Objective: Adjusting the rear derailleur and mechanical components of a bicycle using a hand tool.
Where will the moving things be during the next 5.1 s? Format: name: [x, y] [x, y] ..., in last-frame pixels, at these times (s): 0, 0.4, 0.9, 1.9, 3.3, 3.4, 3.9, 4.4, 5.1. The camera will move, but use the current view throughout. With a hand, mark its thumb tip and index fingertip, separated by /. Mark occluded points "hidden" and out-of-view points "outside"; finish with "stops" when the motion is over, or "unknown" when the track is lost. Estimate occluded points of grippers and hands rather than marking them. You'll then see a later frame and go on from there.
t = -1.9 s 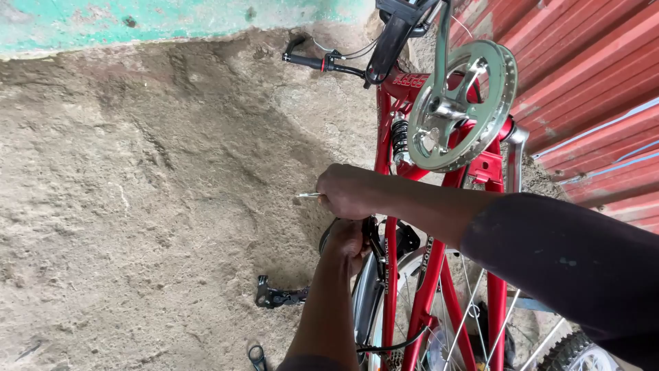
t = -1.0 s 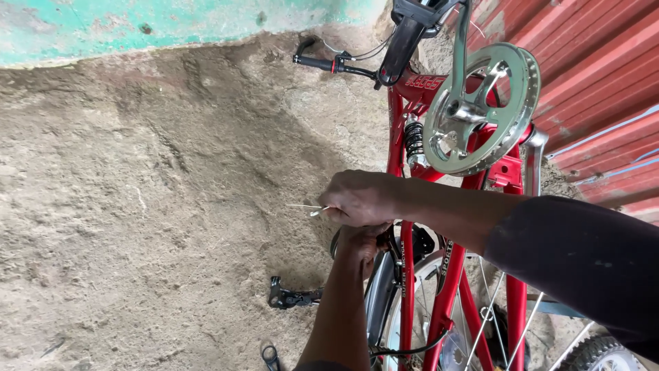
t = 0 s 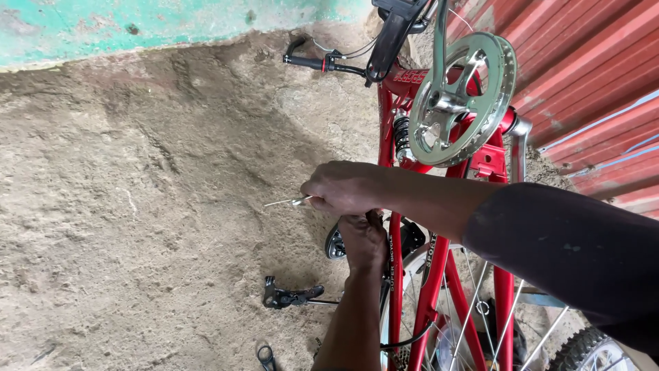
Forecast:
small silver wrench: [304, 199] [307, 164] [334, 140] [332, 182] [333, 171] [333, 171] hidden hidden [334, 192]
thin steel brake cable: [281, 202] [283, 159] [349, 183] [348, 198] [332, 198] [341, 199] [335, 198] [337, 197] [309, 198]
left hand: [375, 206]/[378, 201] [369, 207]/[375, 213] [369, 209]/[371, 220] [367, 212]/[372, 204] [364, 210]/[373, 207] [363, 214]/[368, 205] [367, 202]/[379, 203] [365, 201]/[372, 206] [353, 206]/[361, 203]
right hand: [312, 202]/[330, 203] [296, 173]/[317, 178] [326, 142]/[327, 168] [345, 197]/[354, 197] [342, 187]/[355, 192] [366, 190]/[365, 185] [374, 203]/[376, 210] [380, 205]/[382, 208] [355, 215]/[345, 209]

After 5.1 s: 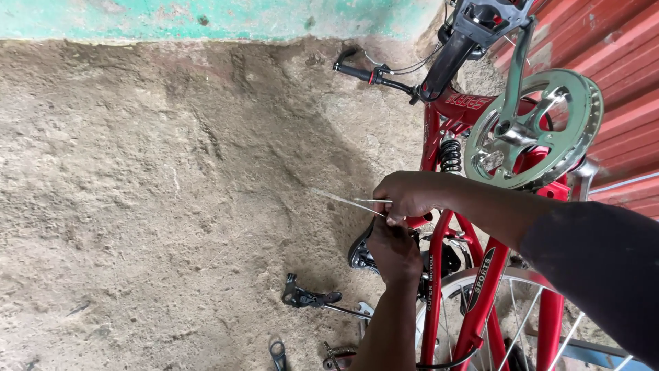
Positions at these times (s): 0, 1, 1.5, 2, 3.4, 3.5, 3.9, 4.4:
small silver wrench: [375, 201] [356, 178] [349, 203] [354, 195] [369, 165] [374, 163] [379, 175] [377, 195]
thin steel brake cable: [350, 203] hidden hidden hidden [347, 162] [354, 157] hidden hidden
left hand: [394, 218]/[403, 216] [415, 226]/[405, 226] [424, 242]/[413, 240] [419, 229]/[416, 231] [389, 213]/[385, 207] [399, 207]/[392, 206] [379, 207]/[391, 213] [383, 208]/[404, 209]
right hand: [393, 227]/[383, 219] [368, 185]/[376, 193] [361, 205]/[377, 209] [367, 198]/[382, 205] [367, 180]/[367, 194] [374, 174]/[369, 190] [373, 169]/[368, 186] [367, 167]/[376, 180]

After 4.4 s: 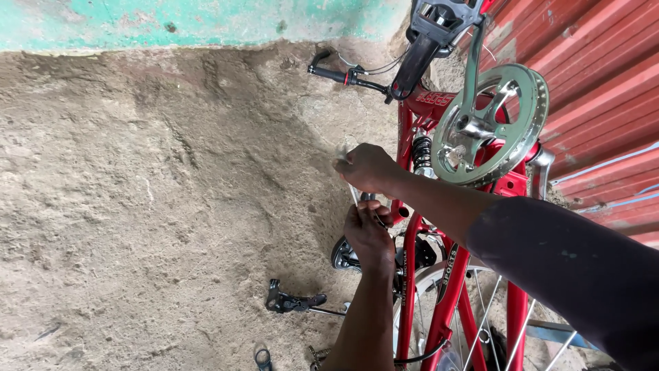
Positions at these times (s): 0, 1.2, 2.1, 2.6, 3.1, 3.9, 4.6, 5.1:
small silver wrench: [353, 192] [340, 188] hidden hidden [368, 231] [346, 214] [375, 226] [381, 227]
left hand: [359, 204]/[380, 204] [352, 206]/[372, 209] [384, 220]/[386, 228] [399, 225]/[385, 229] [356, 252]/[350, 258] [364, 239]/[372, 243] [388, 226]/[391, 244] [389, 236]/[398, 245]
right hand: [342, 164]/[352, 176] [386, 207]/[392, 200] [339, 170]/[349, 194] [335, 174]/[352, 195] [334, 176]/[354, 191] [337, 173]/[353, 192] [349, 166]/[368, 191] [375, 190]/[380, 192]

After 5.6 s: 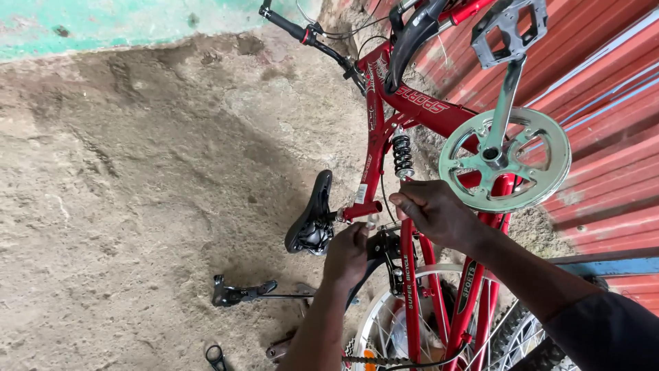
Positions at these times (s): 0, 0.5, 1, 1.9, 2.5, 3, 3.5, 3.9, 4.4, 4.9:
small silver wrench: [368, 226] [378, 233] [385, 234] [358, 250] hidden hidden hidden hidden [410, 200] [349, 204]
left hand: [363, 231]/[373, 230] [365, 231]/[371, 237] [381, 254]/[385, 255] [365, 251]/[361, 246] [399, 210]/[413, 216] [401, 216]/[411, 224] [386, 212]/[398, 214] [396, 220]/[402, 223] [445, 255]/[448, 265] [458, 243]/[448, 238]
right hand: [397, 194]/[405, 218] [401, 193]/[405, 219] [402, 191]/[407, 217] [394, 208]/[402, 220] [405, 187]/[404, 221] [446, 172]/[424, 194] [400, 261]/[398, 243] [482, 307]/[474, 289] [441, 163]/[425, 168] [344, 214]/[355, 222]

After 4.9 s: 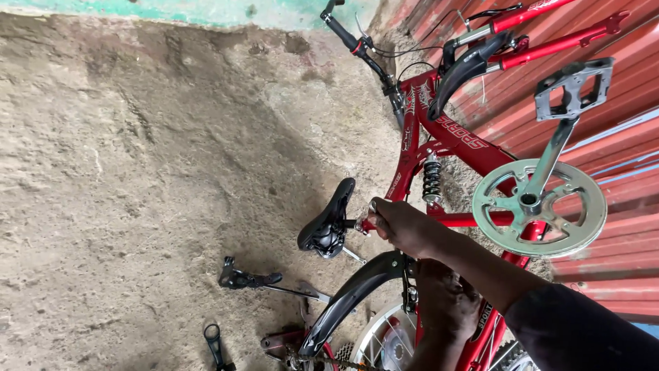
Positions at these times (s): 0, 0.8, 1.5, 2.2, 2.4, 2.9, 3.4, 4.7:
small silver wrench: [377, 210] [406, 214] [385, 215] [407, 214] [406, 213] [409, 200] [404, 201] [404, 233]
left hand: [474, 266]/[465, 261] [464, 274]/[464, 276] [472, 269]/[475, 256] [467, 277]/[467, 279] [469, 278]/[467, 283] [472, 278]/[469, 285] [469, 277]/[470, 282] [371, 242]/[385, 243]
right hand: [371, 218]/[379, 228] [398, 188]/[395, 203] [377, 218]/[384, 229] [403, 189]/[400, 205] [399, 186]/[397, 206] [404, 185]/[402, 189] [400, 204]/[399, 196] [411, 251]/[407, 243]

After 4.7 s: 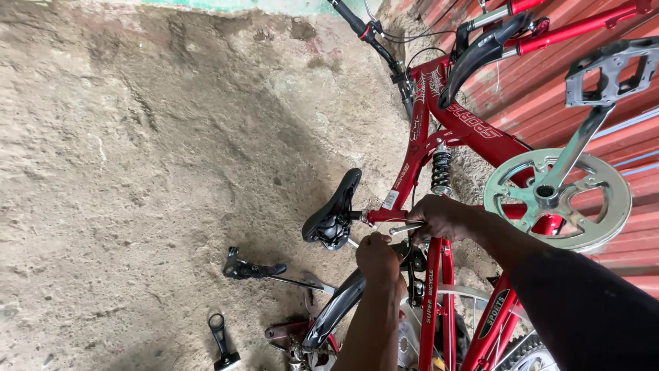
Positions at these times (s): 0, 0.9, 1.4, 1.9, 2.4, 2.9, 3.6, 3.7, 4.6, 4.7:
small silver wrench: [408, 228] [405, 227] [404, 226] [404, 228] [398, 216] [395, 218] [395, 214] [396, 216] [411, 204] [411, 207]
left hand: [373, 237]/[388, 238] [406, 248]/[405, 262] [399, 248]/[404, 258] [409, 248]/[409, 254] [412, 238]/[409, 254] [411, 242]/[410, 253] [411, 243]/[396, 247] [410, 241]/[395, 247] [415, 243]/[406, 244] [414, 242]/[406, 244]
right hand: [414, 246]/[410, 238] [414, 240]/[408, 238] [412, 243]/[412, 240] [414, 240]/[414, 239] [401, 232]/[414, 239] [413, 236]/[425, 234] [409, 244]/[424, 236] [417, 240]/[427, 238] [403, 204]/[407, 223] [403, 202]/[409, 220]

